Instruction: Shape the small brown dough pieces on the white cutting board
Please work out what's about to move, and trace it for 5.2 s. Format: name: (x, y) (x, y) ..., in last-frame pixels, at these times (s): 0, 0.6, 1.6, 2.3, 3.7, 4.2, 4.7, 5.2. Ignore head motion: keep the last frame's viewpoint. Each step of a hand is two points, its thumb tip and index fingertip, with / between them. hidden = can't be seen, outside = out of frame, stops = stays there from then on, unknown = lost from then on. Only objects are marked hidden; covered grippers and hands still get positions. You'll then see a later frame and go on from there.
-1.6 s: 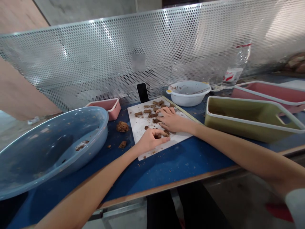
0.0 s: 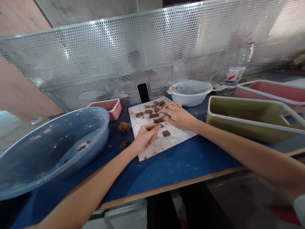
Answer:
small brown dough piece: (161, 126) (160, 124) (159, 124) (161, 126) (161, 124) (161, 125) (164, 120) (170, 122)
left hand: (163, 125)/(162, 129) (160, 123)/(159, 128) (161, 124)/(154, 130) (162, 125)/(161, 128) (162, 125)/(162, 126) (163, 127)/(161, 127) (159, 122)/(154, 128) (153, 122)/(154, 122)
right hand: (164, 116)/(158, 114) (160, 126)/(158, 124) (160, 123)/(163, 125) (160, 127)/(159, 124) (161, 126)/(158, 124) (162, 126)/(160, 124) (163, 123)/(164, 122) (169, 127)/(171, 125)

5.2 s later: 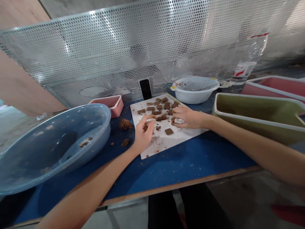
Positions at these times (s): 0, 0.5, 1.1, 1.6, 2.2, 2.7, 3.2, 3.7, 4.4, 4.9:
small brown dough piece: (173, 120) (170, 124) (170, 126) (170, 127) (170, 127) (172, 121) hidden hidden hidden (173, 115)
left hand: (156, 120)/(157, 120) (157, 121)/(158, 122) (158, 122)/(159, 122) (157, 122)/(160, 123) (157, 122)/(160, 122) (157, 123)/(160, 124) (161, 135)/(165, 134) (163, 135)/(167, 134) (162, 134)/(167, 133) (159, 133)/(163, 135)
right hand: (172, 125)/(174, 124) (171, 126)/(170, 125) (171, 128)/(170, 127) (171, 128)/(171, 128) (171, 128)/(171, 129) (175, 125)/(172, 124) (178, 128)/(172, 130) (177, 130)/(174, 131) (177, 122)/(171, 123) (168, 129)/(169, 129)

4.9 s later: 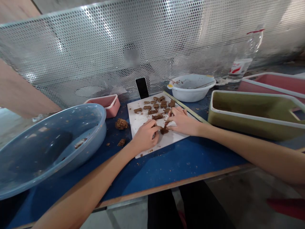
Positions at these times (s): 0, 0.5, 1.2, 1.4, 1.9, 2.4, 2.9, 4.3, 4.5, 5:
right hand: (165, 128)/(166, 127) (165, 127)/(166, 128) (174, 124)/(171, 127) (174, 125)/(171, 130) (172, 127)/(170, 130) (172, 126)/(169, 130) (173, 127)/(169, 130) (173, 124)/(164, 127) (174, 124)/(165, 128) (171, 124)/(166, 123)

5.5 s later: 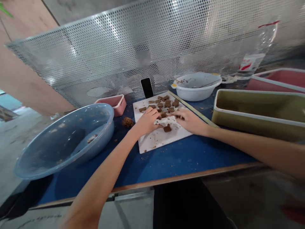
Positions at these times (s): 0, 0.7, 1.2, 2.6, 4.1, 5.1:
left hand: (164, 126)/(160, 119) (169, 124)/(164, 120) (167, 124)/(167, 122) (168, 124)/(166, 122) (168, 133)/(164, 125) (168, 131)/(164, 130)
right hand: (176, 118)/(167, 117) (174, 126)/(167, 125) (175, 126)/(169, 127) (175, 127)/(169, 128) (175, 128)/(167, 128) (175, 124)/(170, 124)

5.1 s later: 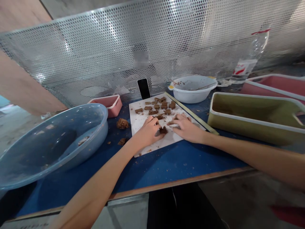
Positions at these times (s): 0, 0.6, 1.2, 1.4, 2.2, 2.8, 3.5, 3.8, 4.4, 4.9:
left hand: (165, 134)/(161, 133) (161, 131)/(161, 129) (166, 132)/(160, 127) (163, 132)/(159, 127) (157, 130)/(159, 127) (154, 127)/(157, 123) (156, 128)/(158, 124) (156, 128)/(158, 124) (151, 127)/(158, 125) (159, 135)/(159, 126)
right hand: (172, 127)/(167, 127) (171, 128)/(166, 127) (171, 127)/(167, 127) (171, 128)/(167, 127) (171, 125)/(167, 121) (170, 138)/(164, 132) (170, 138)/(163, 133) (170, 137)/(163, 132) (170, 137)/(162, 134) (170, 122)/(165, 121)

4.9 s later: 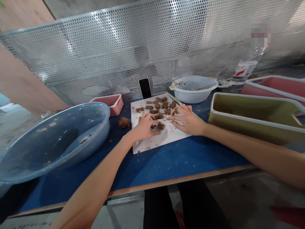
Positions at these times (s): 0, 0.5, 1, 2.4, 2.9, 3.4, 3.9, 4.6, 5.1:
square brown dough piece: (161, 127) (160, 127) (160, 129) (159, 131) stops
left hand: (160, 134)/(160, 126) (160, 133)/(160, 126) (159, 133)/(156, 127) (161, 137)/(155, 133) (143, 116)/(147, 114) (144, 116)/(148, 115) stops
right hand: (171, 121)/(166, 121) (171, 122)/(166, 122) (171, 122)/(166, 122) (171, 123)/(167, 123) (166, 138)/(157, 134) (164, 141)/(156, 134) (165, 144)/(158, 137) (164, 141)/(157, 133) (165, 137)/(162, 136)

